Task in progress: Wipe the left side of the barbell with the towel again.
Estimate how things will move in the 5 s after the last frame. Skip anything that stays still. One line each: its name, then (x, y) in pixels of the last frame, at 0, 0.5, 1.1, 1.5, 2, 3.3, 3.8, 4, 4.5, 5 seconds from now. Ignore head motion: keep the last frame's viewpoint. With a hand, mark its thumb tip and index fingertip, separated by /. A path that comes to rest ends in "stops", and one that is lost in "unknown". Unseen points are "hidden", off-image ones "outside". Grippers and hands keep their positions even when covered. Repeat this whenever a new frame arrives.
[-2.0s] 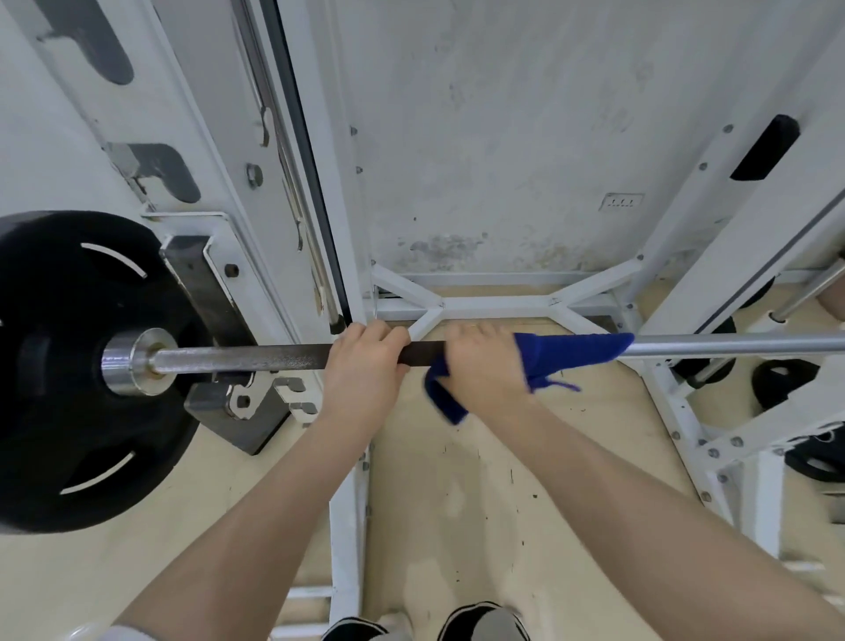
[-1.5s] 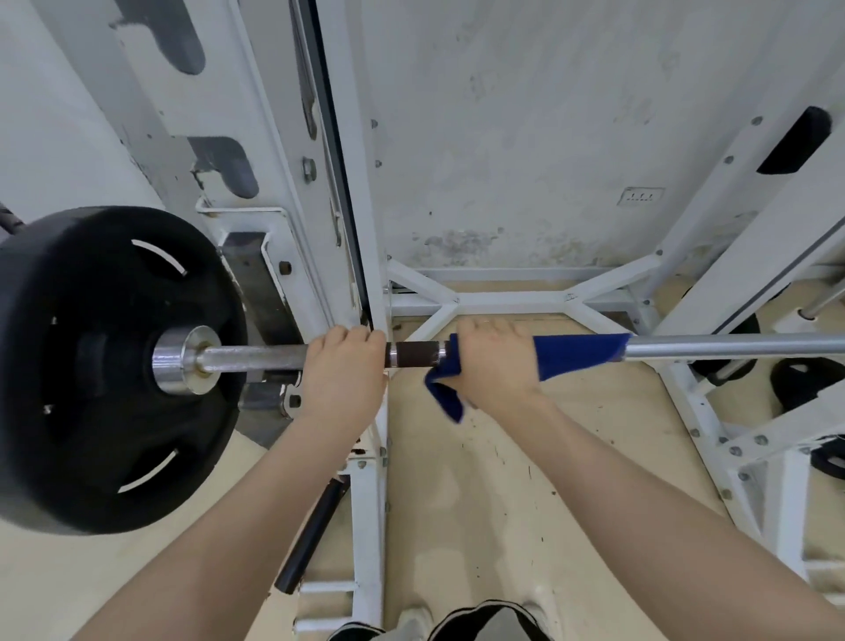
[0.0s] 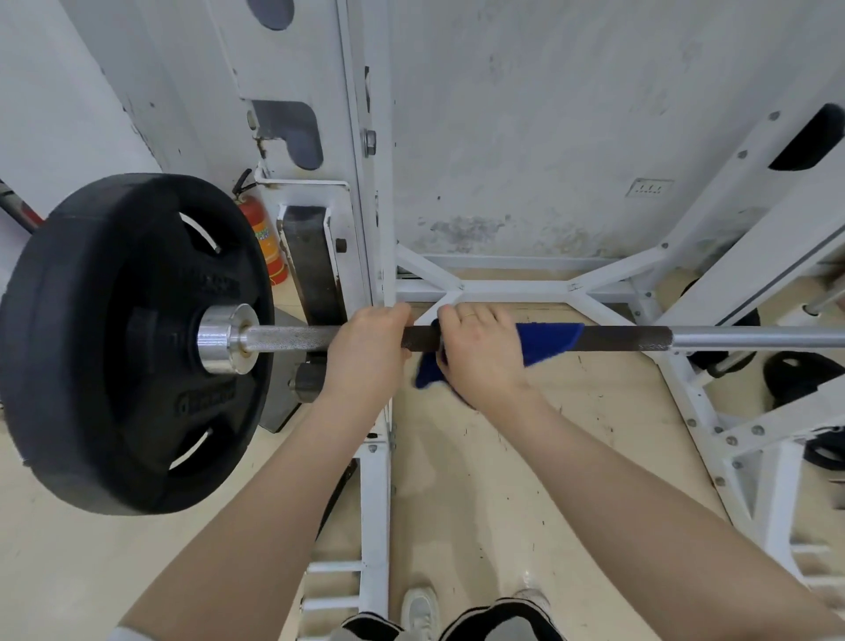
blue towel: (502, 349) (490, 357) (567, 367) (660, 348) (629, 353) (488, 353) (444, 349) (420, 366) (482, 342) (464, 464)
left hand: (403, 336)/(406, 321) (412, 338)/(412, 317) (486, 368)/(502, 336) (481, 356)/(497, 337) (485, 358)/(499, 334) (372, 370)/(373, 333) (350, 340)/(348, 306) (353, 345)/(349, 318) (412, 367)/(410, 339) (387, 363)/(402, 332)
right hand: (460, 357)/(456, 342) (466, 356)/(464, 339) (598, 364)/(590, 335) (560, 350)/(573, 326) (582, 314)/(584, 329) (406, 300)/(421, 324) (357, 308)/(373, 328) (442, 306)/(458, 327) (549, 290)/(512, 314) (497, 402)/(478, 410)

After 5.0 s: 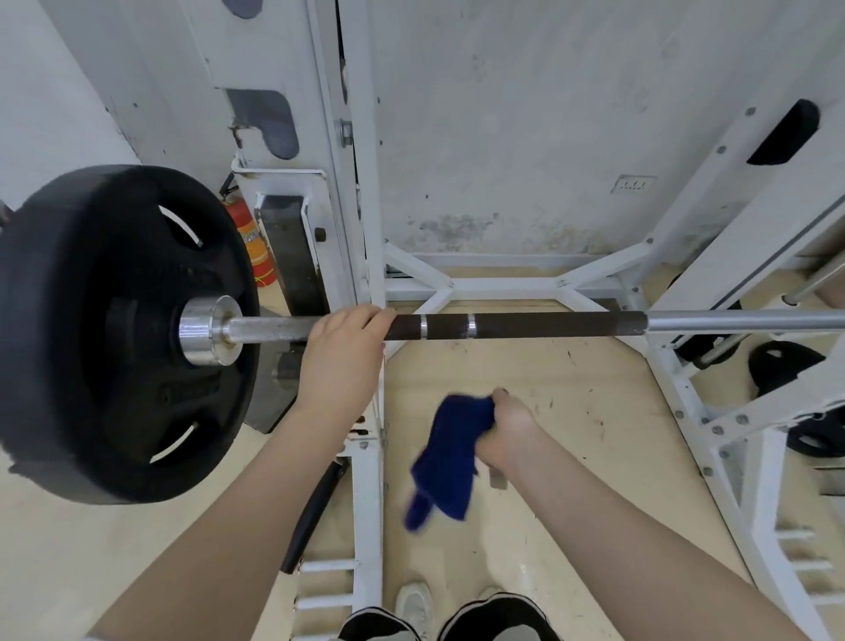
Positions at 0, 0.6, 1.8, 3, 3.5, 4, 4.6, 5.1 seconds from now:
blue towel: (449, 452) (431, 346) (573, 347) (516, 350) (479, 351) (402, 347) (725, 425) outside
left hand: (371, 353)/(384, 322) (372, 355)/(385, 322) (491, 342)/(493, 325) (490, 319)/(493, 308) (495, 313)/(502, 305) (487, 322)/(497, 314) (716, 377)/(725, 309) outside
right hand: (481, 390)/(462, 399) (451, 328)/(460, 311) (591, 319)/(618, 321) (566, 339)/(570, 327) (528, 347)/(510, 334) (487, 337)/(466, 330) (799, 371)/(756, 380) outside

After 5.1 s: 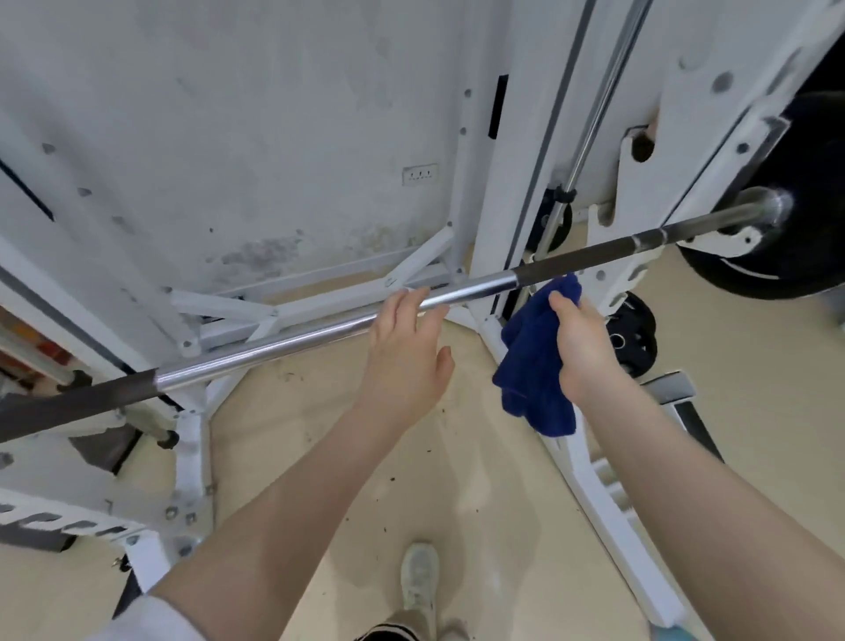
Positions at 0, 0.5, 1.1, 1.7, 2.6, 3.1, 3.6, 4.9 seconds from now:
blue towel: (539, 357) (531, 288) (531, 289) (598, 269) (656, 276) (621, 280) (563, 292) (532, 294)
left hand: (436, 351)/(439, 310) (505, 276)/(491, 268) (501, 274)/(494, 276) (559, 265)/(554, 252) (549, 299)/(550, 284) (548, 292)/(545, 279) (504, 295)/(502, 279) (504, 274)/(492, 271)
right hand: (555, 292)/(552, 287) (517, 262)/(496, 266) (554, 234)/(558, 260) (572, 255)/(565, 258) (638, 243)/(632, 239) (614, 230)/(615, 234) (564, 225)/(571, 239) (560, 238)/(553, 253)

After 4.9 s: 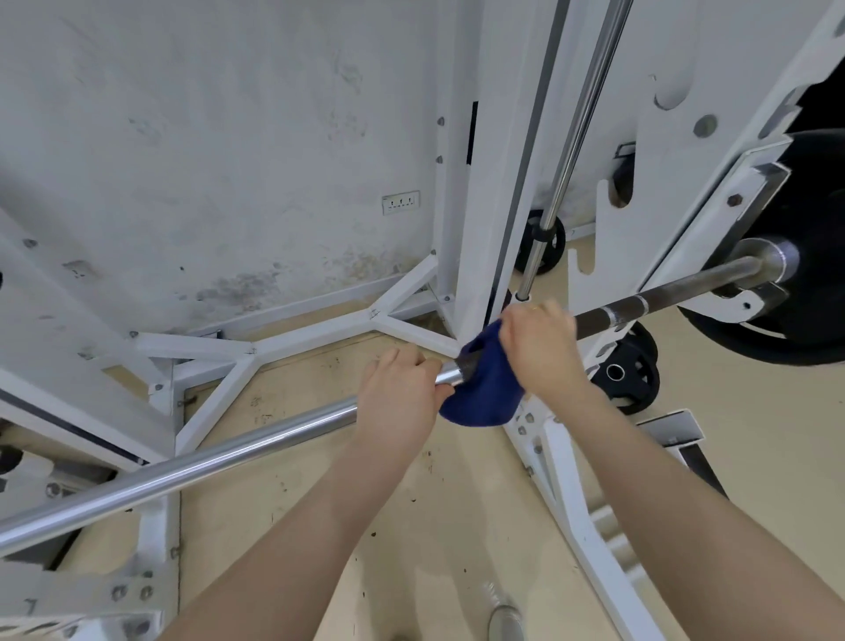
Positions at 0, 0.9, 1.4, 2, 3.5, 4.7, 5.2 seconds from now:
blue towel: (488, 379) (550, 364) (615, 328) (632, 335) (487, 376) (497, 373) (578, 354)
left hand: (446, 367)/(437, 357) (518, 343)/(520, 316) (578, 354)/(571, 327) (569, 346)/(567, 322) (462, 370)/(461, 358) (459, 368)/(454, 359) (459, 369)/(456, 363)
right hand: (519, 314)/(513, 328) (579, 305)/(581, 324) (595, 299)/(592, 304) (644, 280)/(641, 287) (526, 365)/(501, 353) (546, 361)/(540, 351) (579, 337)/(589, 342)

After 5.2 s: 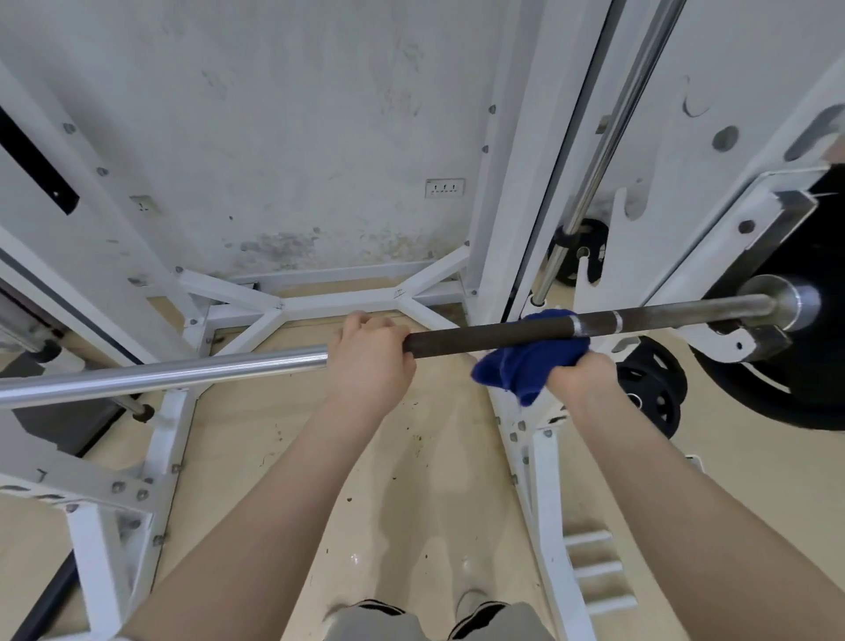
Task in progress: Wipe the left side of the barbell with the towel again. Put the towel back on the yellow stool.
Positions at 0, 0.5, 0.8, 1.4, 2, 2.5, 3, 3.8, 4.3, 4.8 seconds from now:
blue towel: (532, 357) (576, 351) (617, 343) (534, 356) (412, 554) outside outside outside outside outside
left hand: (402, 345)/(406, 340) (534, 353)/(533, 308) (514, 357)/(527, 331) (515, 331)/(511, 314) (400, 560)/(390, 495) outside outside outside outside outside
right hand: (535, 339)/(547, 348) (606, 358)/(611, 352) (634, 343)/(649, 346) (542, 345)/(546, 337) (376, 528)/(356, 525) outside outside outside outside outside

